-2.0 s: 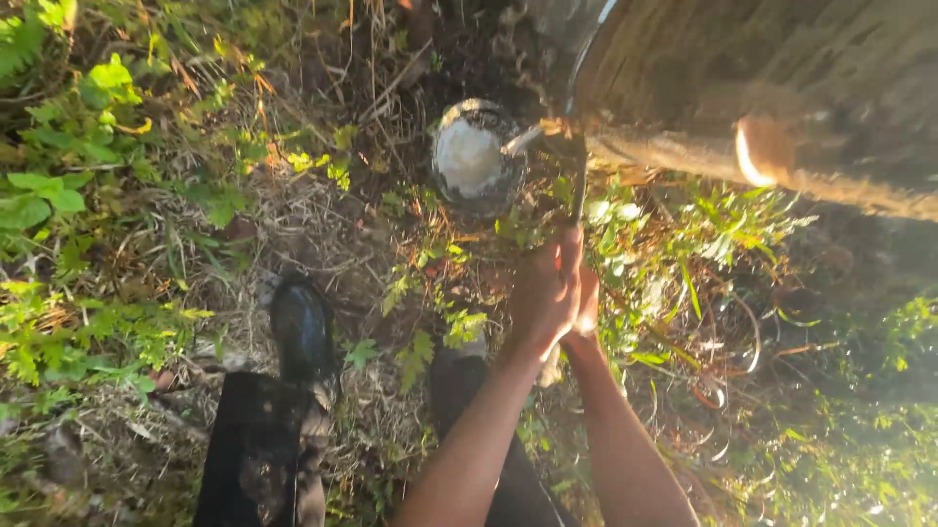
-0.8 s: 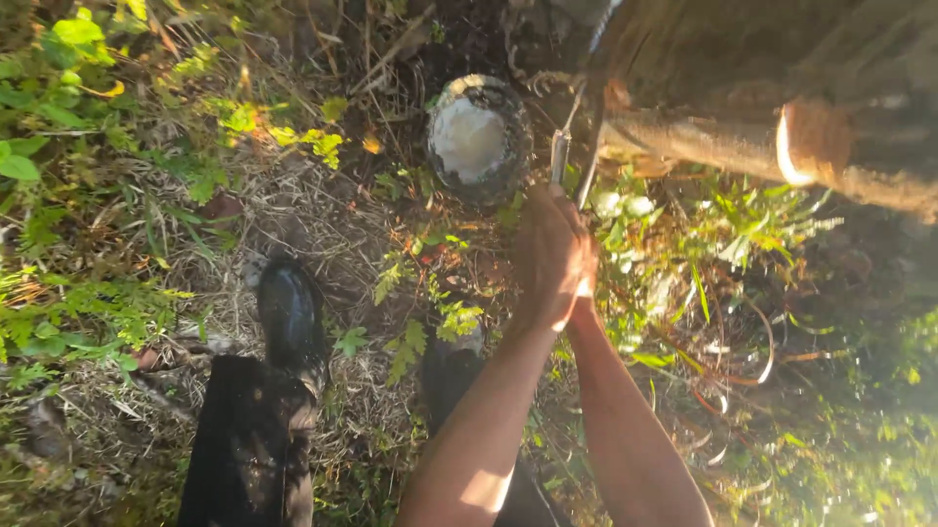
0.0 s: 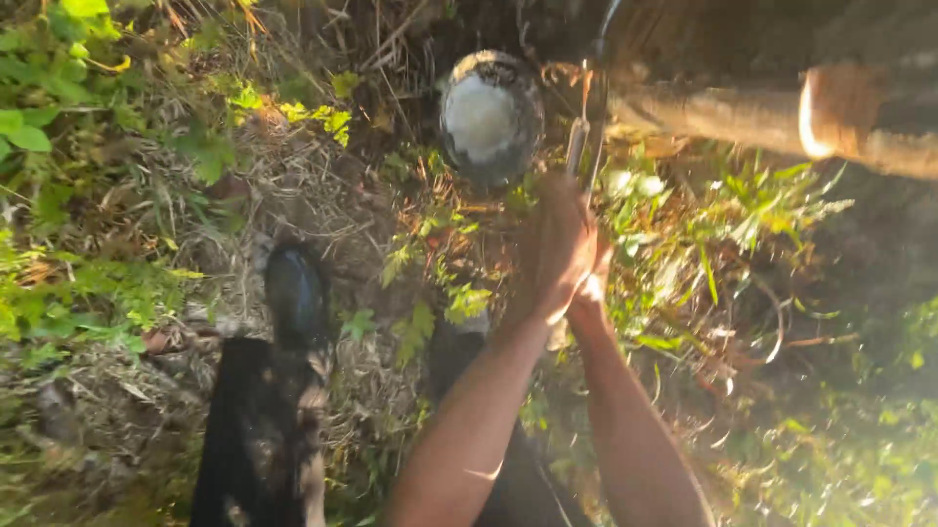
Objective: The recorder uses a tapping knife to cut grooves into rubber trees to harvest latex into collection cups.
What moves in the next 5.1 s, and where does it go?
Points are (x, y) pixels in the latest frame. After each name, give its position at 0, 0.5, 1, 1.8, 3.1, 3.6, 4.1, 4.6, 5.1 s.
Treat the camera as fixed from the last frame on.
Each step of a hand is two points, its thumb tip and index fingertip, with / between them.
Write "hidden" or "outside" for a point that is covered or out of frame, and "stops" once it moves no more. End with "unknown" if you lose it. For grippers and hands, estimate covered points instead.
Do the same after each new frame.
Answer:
curved tapping knife: (589, 198) (579, 256) (561, 204) hidden (558, 341) (392, 401) (461, 217) (480, 86) (473, 74)
small metal spout: (576, 145) (565, 218) (404, 282) hidden (609, 204) (651, 79) (553, 100) stops
left hand: (574, 202)/(565, 199) (575, 268)/(566, 258) (388, 322)/(386, 304) unknown
right hand: (559, 257)/(563, 229) (547, 298)/(564, 275) (434, 232)/(483, 249) unknown

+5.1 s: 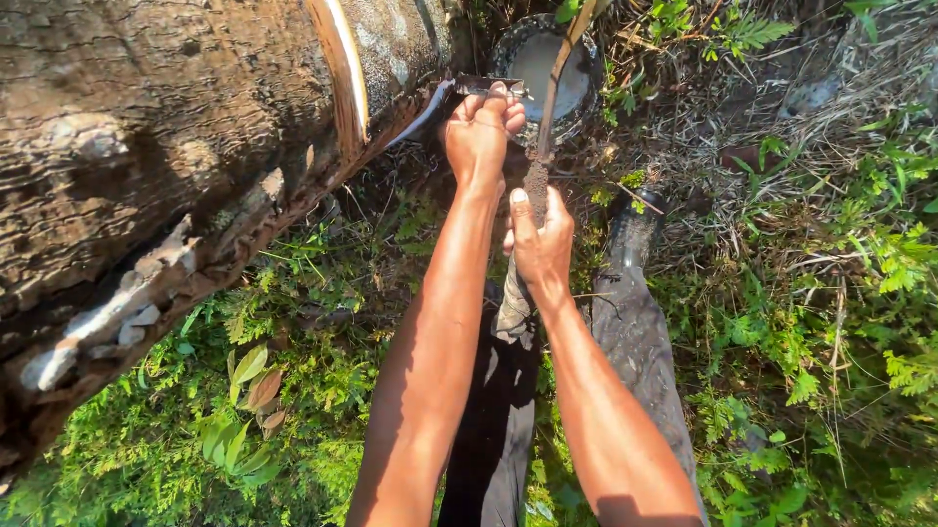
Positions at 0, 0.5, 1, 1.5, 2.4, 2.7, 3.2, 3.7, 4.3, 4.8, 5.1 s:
curved tapping knife: (538, 173) (528, 168) (523, 153) (535, 149) (610, 152) (656, 169) (695, 180) (700, 176) (919, 234) hidden hidden
left hand: (500, 87)/(503, 95) (502, 80)/(507, 89) (502, 83)/(507, 92) (502, 78)/(506, 89) (526, 116)/(487, 118) (521, 114)/(528, 123) (535, 143)/(540, 135) (542, 128)/(512, 127) (594, 213)/(567, 191) unknown
right hand: (514, 193)/(517, 193) (505, 194)/(522, 171) (508, 171)/(514, 154) (515, 159)/(530, 145) (573, 184)/(584, 178) (611, 205)/(623, 194) (645, 206)/(666, 186) (654, 200)/(660, 202) (822, 261)/(855, 249) unknown

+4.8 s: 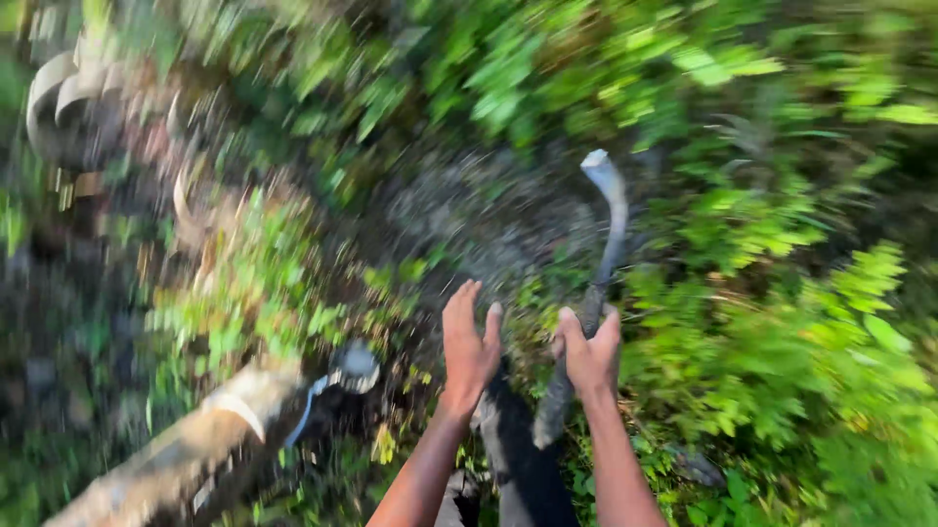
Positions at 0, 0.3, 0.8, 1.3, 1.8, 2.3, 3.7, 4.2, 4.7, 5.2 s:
curved tapping knife: (595, 296) (809, 227) outside outside outside outside outside outside outside outside
left hand: (496, 310)/(476, 284) (613, 219)/(596, 182) outside outside outside outside outside outside outside outside
right hand: (565, 312)/(580, 313) (778, 249)/(765, 248) outside outside outside outside outside outside outside outside

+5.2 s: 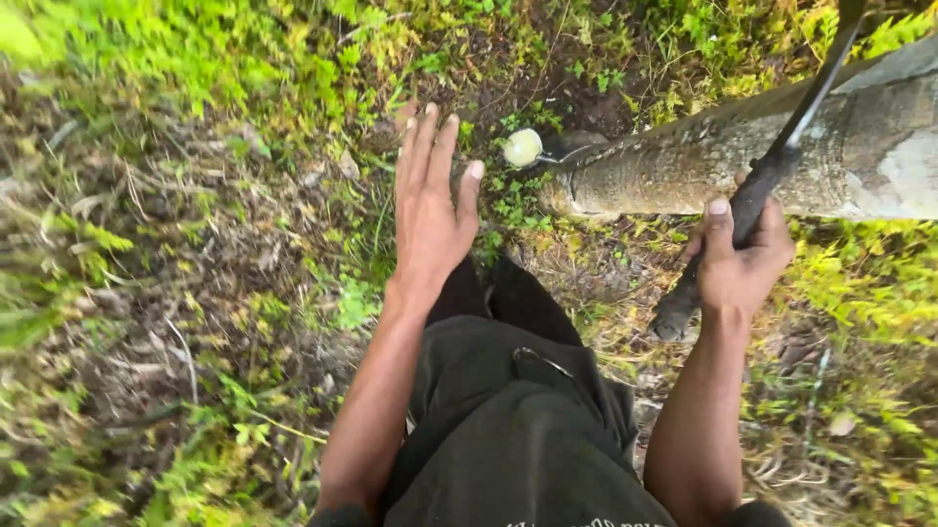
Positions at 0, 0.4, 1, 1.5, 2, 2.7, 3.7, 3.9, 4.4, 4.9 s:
curved tapping knife: (774, 165) (783, 128) (765, 142) outside outside hidden hidden hidden hidden hidden
left hand: (474, 169)/(451, 120) (503, 39)/outside outside (900, 295)/outside outside unknown
right hand: (719, 199)/(732, 180) (740, 141)/(749, 132) (716, 152)/(713, 171) (923, 343)/outside outside unknown

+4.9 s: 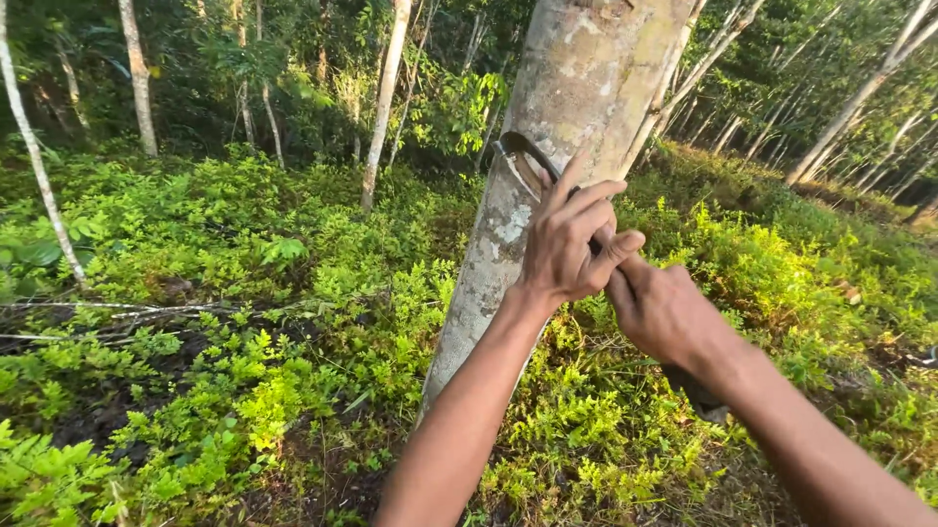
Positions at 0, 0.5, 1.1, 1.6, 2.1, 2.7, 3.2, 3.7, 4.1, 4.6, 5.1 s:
curved tapping knife: (595, 246) (624, 227) (661, 262) (620, 245) (635, 255) (645, 252) (638, 251) (653, 253) (685, 273) (669, 265) (652, 262)
left hand: (630, 241)/(600, 245) (666, 225)/(627, 228) (721, 285)/(662, 269) (663, 241)/(620, 247) (691, 261)/(631, 264) (687, 248)/(634, 250) (691, 252)/(638, 249) (719, 267)/(651, 225) (745, 281)/(664, 266) (733, 270)/(659, 269) (724, 265)/(652, 264)
right hand: (611, 274)/(615, 288) (635, 248)/(631, 215) (687, 304)/(668, 252) (631, 267)/(624, 227) (657, 288)/(645, 250) (671, 280)/(646, 239) (650, 281)/(649, 286) (674, 283)/(640, 241) (707, 292)/(692, 257) (689, 289)/(665, 269) (661, 286)/(649, 286)

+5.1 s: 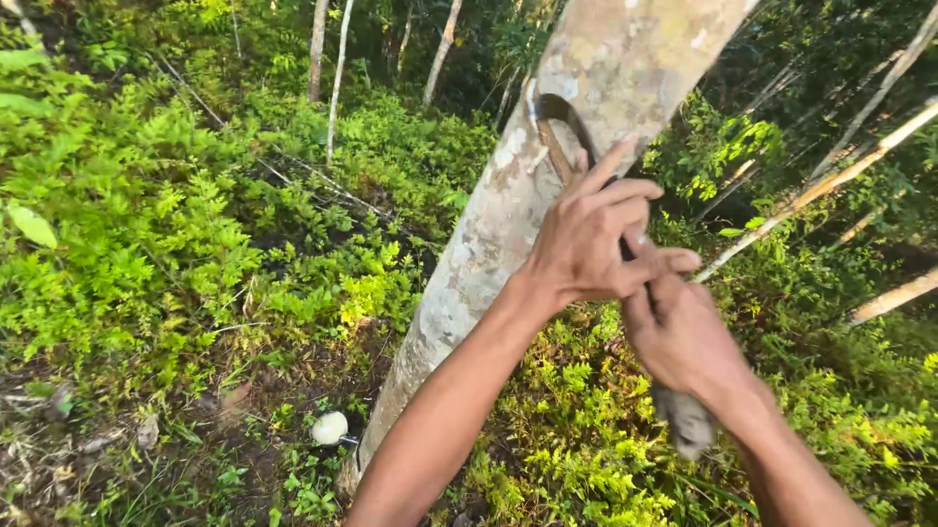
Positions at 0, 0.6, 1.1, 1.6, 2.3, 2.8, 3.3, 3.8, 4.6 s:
curved tapping knife: (626, 249) (654, 278) (676, 287) (639, 260) (659, 272) (658, 268) (667, 276) (683, 273) (669, 265)
left hand: (682, 269)/(623, 251) (714, 301)/(651, 275) (738, 309)/(666, 287) (704, 265)/(636, 252) (748, 288)/(677, 248) (738, 274)/(663, 247) (754, 291)/(668, 278) (762, 277)/(679, 274) (746, 266)/(663, 267)
right hand: (630, 287)/(635, 295) (669, 319)/(660, 262) (686, 322)/(676, 312) (644, 291)/(638, 283) (659, 302)/(657, 311) (659, 302)/(647, 266) (667, 311)/(666, 314) (682, 299)/(677, 298) (666, 292)/(662, 294)

